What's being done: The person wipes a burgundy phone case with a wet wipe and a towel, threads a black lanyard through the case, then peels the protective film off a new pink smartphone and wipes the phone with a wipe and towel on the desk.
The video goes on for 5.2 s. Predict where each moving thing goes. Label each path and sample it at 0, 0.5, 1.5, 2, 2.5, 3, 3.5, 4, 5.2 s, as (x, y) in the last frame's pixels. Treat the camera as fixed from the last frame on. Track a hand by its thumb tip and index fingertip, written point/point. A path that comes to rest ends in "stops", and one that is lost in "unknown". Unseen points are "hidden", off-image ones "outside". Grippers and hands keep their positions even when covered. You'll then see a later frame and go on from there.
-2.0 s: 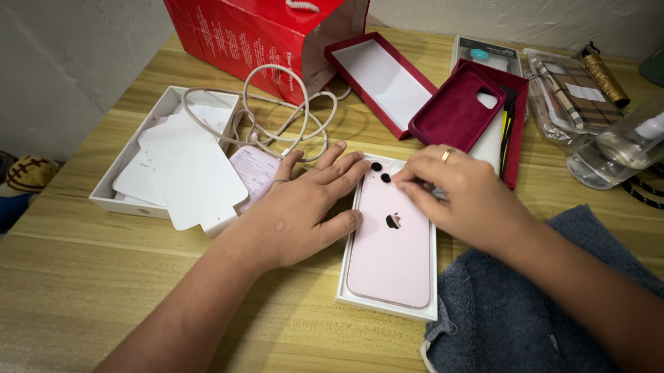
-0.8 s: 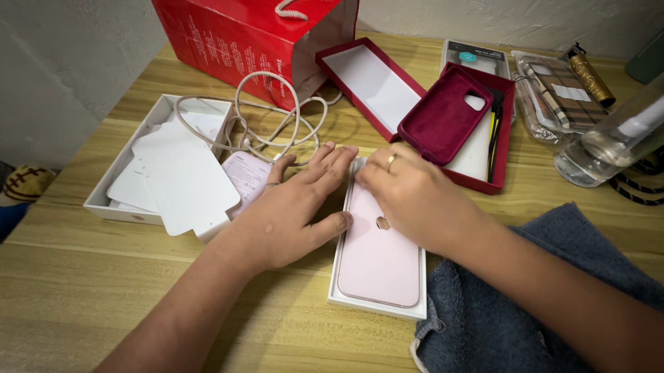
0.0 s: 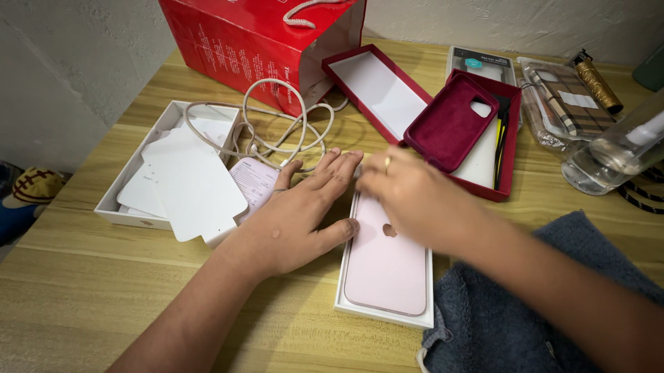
white wet wipe: (359, 172) (395, 170) (397, 310) (340, 283) (360, 197) (354, 242) (460, 225) (518, 226) (567, 226)
blue-gray towel: (531, 311) (531, 311) (531, 311) (531, 311) (531, 311) (531, 311) (531, 311) outside (590, 363)
left hand: (354, 227)/(352, 156) (349, 229)/(357, 167) (348, 227)/(357, 173) (343, 220)/(357, 180) (339, 214)/(349, 178) (335, 213)/(344, 178) (390, 216)/(406, 185) outside (545, 211)/(539, 209)
right hand: (376, 202)/(359, 186) (412, 187)/(404, 182) (421, 340)/(401, 329) (365, 315)/(347, 300) (364, 220)/(367, 211) (368, 262)/(363, 251) (471, 240)/(459, 231) (531, 240)/(516, 223) (590, 248)/(592, 223)

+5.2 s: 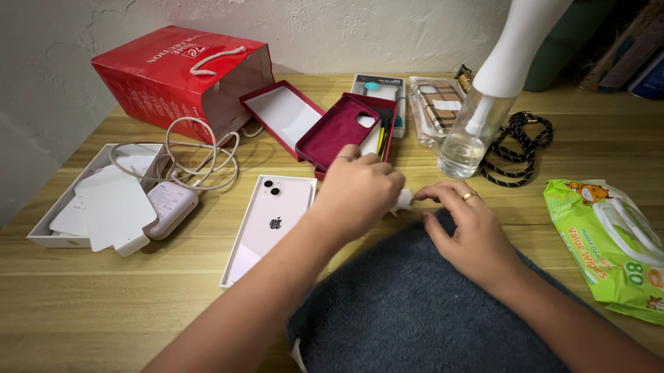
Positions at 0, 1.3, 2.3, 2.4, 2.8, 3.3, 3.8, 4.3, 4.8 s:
white wet wipe: (403, 200) (374, 193) stops
blue-gray towel: (431, 306) (431, 314) (372, 274) (370, 272) (366, 275) (367, 278) (374, 282) stops
pink smartphone: (272, 230) (272, 230) (272, 230) (272, 230) (275, 228) (278, 228) (290, 230) (280, 229) (280, 232)
white phone box tray: (270, 234) (270, 234) (270, 234) (270, 234) (275, 233) (278, 233) (290, 234) (281, 234) (281, 237)
left hand: (389, 191)/(386, 191) (388, 186)/(374, 183) (272, 206)/(252, 173) (272, 211)/(253, 170) (280, 232)/(257, 171) (311, 247)/(261, 175) (308, 261)/(286, 176) (279, 270)/(299, 182) (279, 274)/(300, 181)
right hand: (427, 215)/(424, 196) (434, 221)/(427, 213) (309, 209)/(295, 193) (311, 210)/(294, 192) (312, 207)/(299, 185) (309, 209)/(296, 183) (334, 224)/(316, 192) (332, 241)/(314, 194) (327, 239)/(309, 191)

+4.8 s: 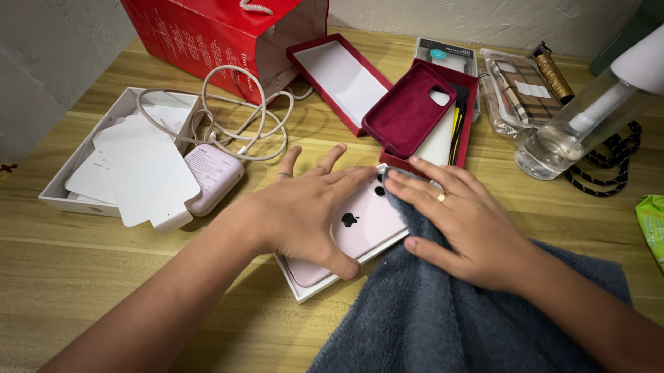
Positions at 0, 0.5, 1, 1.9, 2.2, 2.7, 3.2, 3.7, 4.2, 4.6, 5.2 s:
blue-gray towel: (472, 309) (468, 299) (458, 301) (461, 315) (477, 320) (488, 323) (481, 328) (459, 322) (453, 318) (445, 317) (441, 318)
pink smartphone: (347, 226) (348, 225) (349, 225) (350, 226) (349, 225) (349, 226) (349, 228) (336, 228) (338, 229) (338, 228) (327, 231)
white phone box tray: (347, 232) (348, 231) (349, 231) (349, 232) (350, 231) (350, 232) (349, 232) (337, 232) (339, 233) (339, 233) (328, 236)
left hand: (347, 278)/(371, 166) (348, 282)/(360, 168) (353, 285)/(361, 164) (348, 279)/(353, 166) (350, 280)/(355, 165) (348, 283)/(355, 167) (344, 293)/(343, 172) (314, 312)/(311, 188) stops
right hand: (408, 243)/(390, 182) (400, 223)/(384, 170) (397, 223)/(376, 177) (397, 231)/(371, 193) (424, 238)/(398, 200) (430, 232)/(402, 195) (412, 245)/(379, 208) (388, 250)/(354, 217) (382, 228)/(351, 193) (375, 225)/(343, 191) (361, 244)/(329, 206)

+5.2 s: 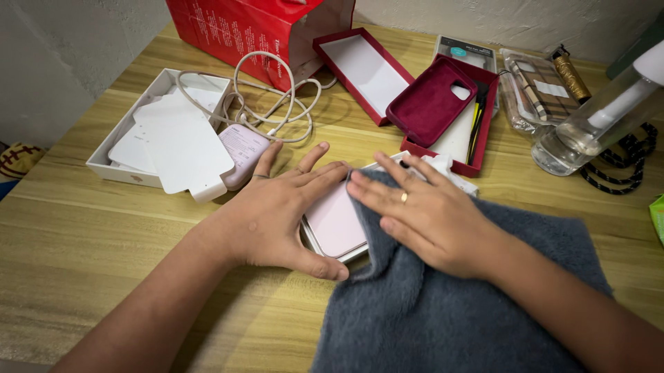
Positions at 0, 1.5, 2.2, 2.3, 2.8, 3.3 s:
blue-gray towel: (462, 290) (449, 293) (452, 296) (445, 299) (445, 302) (459, 305)
pink smartphone: (355, 207) (331, 219) (382, 183) (381, 185) (370, 195) (365, 205)
white phone box tray: (355, 213) (329, 232) (318, 238) (378, 184) (368, 200) (364, 212)
left hand: (336, 281)/(338, 167) (326, 294)/(318, 177) (327, 292)/(313, 169) (325, 292)/(318, 169) (324, 288)/(315, 172) (328, 290)/(325, 172)
right hand: (386, 222)/(356, 185) (359, 228)/(326, 195) (348, 233)/(314, 202) (343, 249)/(307, 218) (357, 259)/(315, 228) (372, 256)/(333, 226)

